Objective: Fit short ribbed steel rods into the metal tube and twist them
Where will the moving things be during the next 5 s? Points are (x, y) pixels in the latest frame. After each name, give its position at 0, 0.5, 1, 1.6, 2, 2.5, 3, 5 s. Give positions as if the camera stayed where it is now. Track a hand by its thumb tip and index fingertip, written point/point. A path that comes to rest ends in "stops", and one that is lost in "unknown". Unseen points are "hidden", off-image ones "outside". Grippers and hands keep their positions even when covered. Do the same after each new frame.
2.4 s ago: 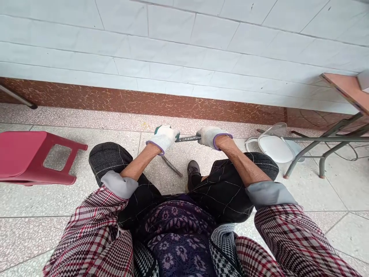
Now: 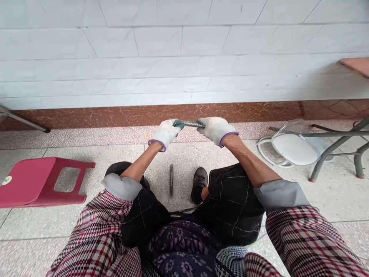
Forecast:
wire-wrapped metal tube: (196, 125) (200, 126) (194, 126) (187, 126) (185, 123) (187, 125) (183, 125) hidden
left hand: (181, 129)/(183, 129) (196, 139)/(197, 139) (186, 140)/(188, 138) (185, 128)/(186, 129) (183, 130)/(181, 132) (183, 133)/(185, 126) (182, 132)/(181, 130) (185, 150)/(188, 149)

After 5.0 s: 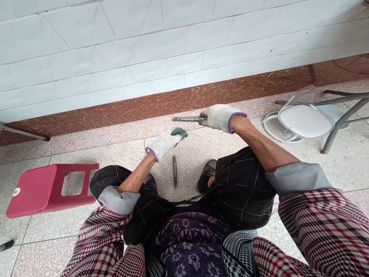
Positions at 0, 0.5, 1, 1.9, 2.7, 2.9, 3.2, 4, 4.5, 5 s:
wire-wrapped metal tube: hidden (190, 149) (195, 144) (180, 103) (178, 117) (176, 119) (173, 112) (170, 114) (171, 113) (199, 126)
left hand: (183, 136)/(186, 135) (181, 134)/(181, 134) (179, 152)/(181, 153) (178, 122)/(183, 118) (174, 124)/(175, 120) (174, 121)/(176, 119) (172, 115)/(169, 118) (171, 118)/(174, 113) (168, 122)/(170, 117) (183, 130)/(185, 128)

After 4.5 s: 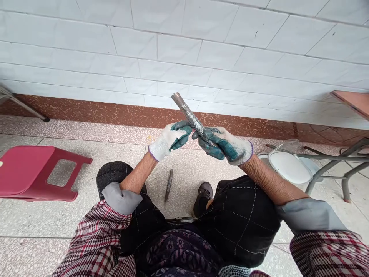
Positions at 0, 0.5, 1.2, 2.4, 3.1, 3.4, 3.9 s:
wire-wrapped metal tube: (198, 127) (209, 146) (202, 163) (206, 148) (197, 135) (198, 139) (195, 131)
left hand: (189, 134)/(191, 131) (196, 146)/(196, 144) (191, 140)/(192, 140) (194, 147)/(194, 148) (191, 140)/(188, 141) (191, 144)/(192, 139) (192, 135)/(189, 137)
right hand: (204, 134)/(195, 139) (206, 148)/(207, 147) (207, 153)/(208, 155) (207, 146)/(208, 143) (202, 143)/(196, 148) (198, 146)/(205, 150) (199, 142)/(199, 142)

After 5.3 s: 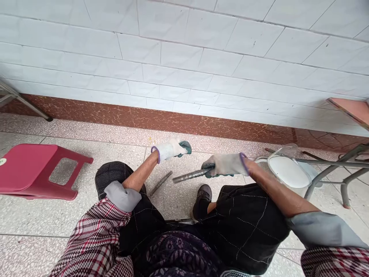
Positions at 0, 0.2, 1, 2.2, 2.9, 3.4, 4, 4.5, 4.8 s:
wire-wrapped metal tube: hidden (209, 145) (206, 149) (209, 152) (200, 133) (192, 141) (192, 137) (197, 130) (199, 118)
left hand: (191, 145)/(191, 145) (194, 147)/(194, 145) (194, 150)/(193, 151) (195, 155)/(194, 155) (187, 138)/(190, 138) (181, 133)/(180, 133) (181, 135)/(182, 137) (188, 134)/(188, 136) (185, 129)/(190, 127)

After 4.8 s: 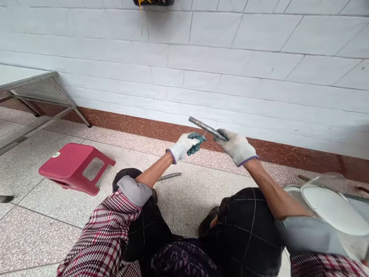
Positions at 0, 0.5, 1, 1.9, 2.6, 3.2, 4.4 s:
wire-wrapped metal tube: (214, 132) (209, 136) (214, 148) (213, 157) (216, 134) (212, 157) (220, 151)
left hand: (199, 140)/(204, 140) (200, 140)/(201, 142) (203, 151)/(203, 151) (199, 155)/(206, 154) (204, 144)/(206, 144) (197, 157)/(201, 156) (204, 158)/(207, 158)
right hand: (214, 138)/(214, 136) (213, 146)/(210, 144) (215, 153)/(215, 150) (217, 167)/(213, 164) (215, 143)/(214, 141) (212, 155)/(213, 156) (216, 156)/(218, 155)

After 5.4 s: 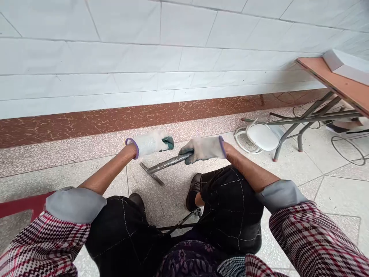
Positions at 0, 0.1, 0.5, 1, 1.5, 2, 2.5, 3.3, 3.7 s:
wire-wrapped metal tube: (177, 159) (181, 152) (188, 139) (187, 128) (187, 126) (180, 122) (174, 146) (156, 133) (179, 164)
right hand: (185, 159)/(183, 156) (180, 152)/(182, 151) (192, 144)/(190, 142) (191, 136)/(190, 134) (193, 135)/(186, 137) (181, 130)/(180, 132) (174, 143)/(174, 145) (169, 149)/(167, 150) (179, 158)/(177, 158)

